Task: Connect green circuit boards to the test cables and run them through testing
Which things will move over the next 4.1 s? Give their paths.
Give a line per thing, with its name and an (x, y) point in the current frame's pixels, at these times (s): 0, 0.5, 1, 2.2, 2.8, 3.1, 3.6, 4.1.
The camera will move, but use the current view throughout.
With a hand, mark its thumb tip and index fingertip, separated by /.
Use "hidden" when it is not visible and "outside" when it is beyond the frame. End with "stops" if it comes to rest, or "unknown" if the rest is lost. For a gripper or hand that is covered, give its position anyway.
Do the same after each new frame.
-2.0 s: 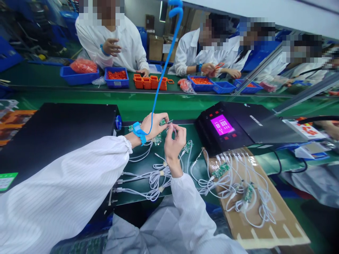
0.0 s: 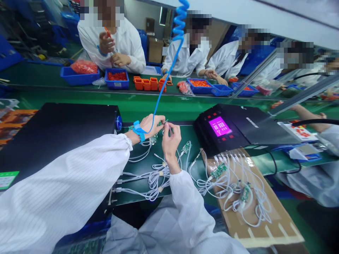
green circuit board: (165, 122) (149, 115) (153, 114) hidden hidden hidden hidden hidden
green circuit board: hidden hidden hidden (162, 135) (161, 137) (161, 136) (163, 135) (157, 141)
green circuit board: hidden hidden hidden (155, 123) (155, 124) (155, 123) (156, 123) (154, 131)
left hand: (163, 125)/(162, 126) (149, 102)/(148, 106) (154, 108)/(153, 109) (164, 133)/(163, 124) (163, 135)/(163, 125) (164, 134)/(163, 125) (164, 132)/(164, 124) (161, 142)/(158, 136)
right hand: (167, 125)/(165, 124) (154, 118)/(155, 118) (164, 134)/(164, 135) (172, 144)/(168, 144) (171, 144)/(167, 147) (171, 144)/(166, 145) (173, 144)/(169, 144) (179, 150)/(179, 152)

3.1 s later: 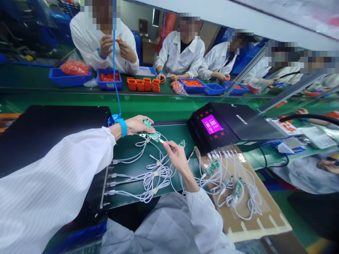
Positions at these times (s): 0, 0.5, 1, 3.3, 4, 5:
green circuit board: (154, 136) (156, 135) (150, 141) (145, 147) stops
green circuit board: (147, 123) (148, 123) (147, 132) hidden hidden hidden
left hand: (157, 134)/(156, 125) (157, 132)/(157, 124) (154, 142)/(152, 136) (147, 152)/(146, 146) (149, 150)/(148, 143) (149, 149)/(148, 143)
right hand: (164, 144)/(159, 145) (166, 144)/(162, 144) (173, 150)/(174, 152) (146, 153)/(143, 152) stops

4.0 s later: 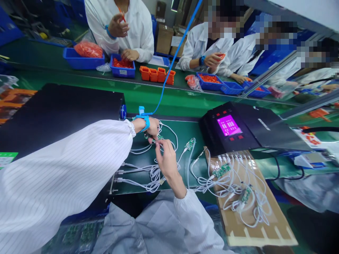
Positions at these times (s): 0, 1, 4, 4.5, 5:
green circuit board: (158, 140) (157, 140) (169, 133) stops
white test cable: (154, 180) (154, 180) (154, 180) (158, 176) (161, 178)
left hand: (159, 144)/(158, 136) (160, 142)/(158, 136) (162, 129)/(159, 129) (171, 132)/(164, 130) (170, 124)/(165, 122)
right hand: (158, 145)/(155, 143) (157, 145)/(154, 143) (172, 136)/(173, 138) (167, 153)/(168, 154) (168, 156)/(168, 155)

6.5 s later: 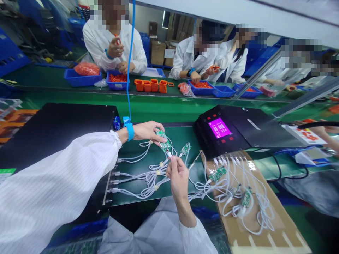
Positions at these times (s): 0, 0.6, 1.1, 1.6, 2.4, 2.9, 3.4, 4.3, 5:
green circuit board: (164, 143) (165, 144) (167, 139) (171, 140) (178, 150) (179, 163) (179, 166) (184, 166) (185, 166)
left hand: (170, 143)/(164, 134) (170, 146)/(165, 135) (173, 141)/(167, 131) (178, 143)/(171, 135) (178, 151)/(178, 148) (174, 162)/(179, 165) (180, 164)/(179, 170) (176, 168)/(178, 170) (178, 168)/(175, 170)
right hand: (172, 156)/(168, 160) (170, 155)/(167, 160) (175, 156)/(168, 156) (172, 162)/(168, 157) (169, 172)/(165, 169) (173, 168)/(168, 173) (176, 171)/(169, 176) (182, 172)/(174, 183) (183, 174)/(181, 175)

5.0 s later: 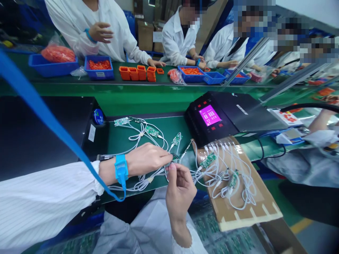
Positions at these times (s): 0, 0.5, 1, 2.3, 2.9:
green circuit board: (175, 157) (174, 159) (143, 154) stops
right hand: (172, 165)/(171, 166) (171, 165)/(169, 166) (141, 161)/(140, 160) (50, 215)/(37, 200) (46, 220)/(37, 201)

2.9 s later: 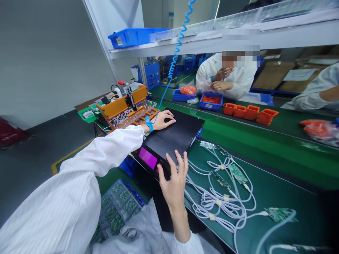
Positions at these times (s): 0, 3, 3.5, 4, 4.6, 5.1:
green circuit board: (281, 214) (285, 206) (280, 216) (311, 229) outside outside
white test cable: (237, 228) (253, 236) (244, 237) outside outside outside
left hand: (175, 121)/(175, 121) (293, 218)/(299, 207) (286, 220)/(293, 211) (324, 237)/outside outside outside

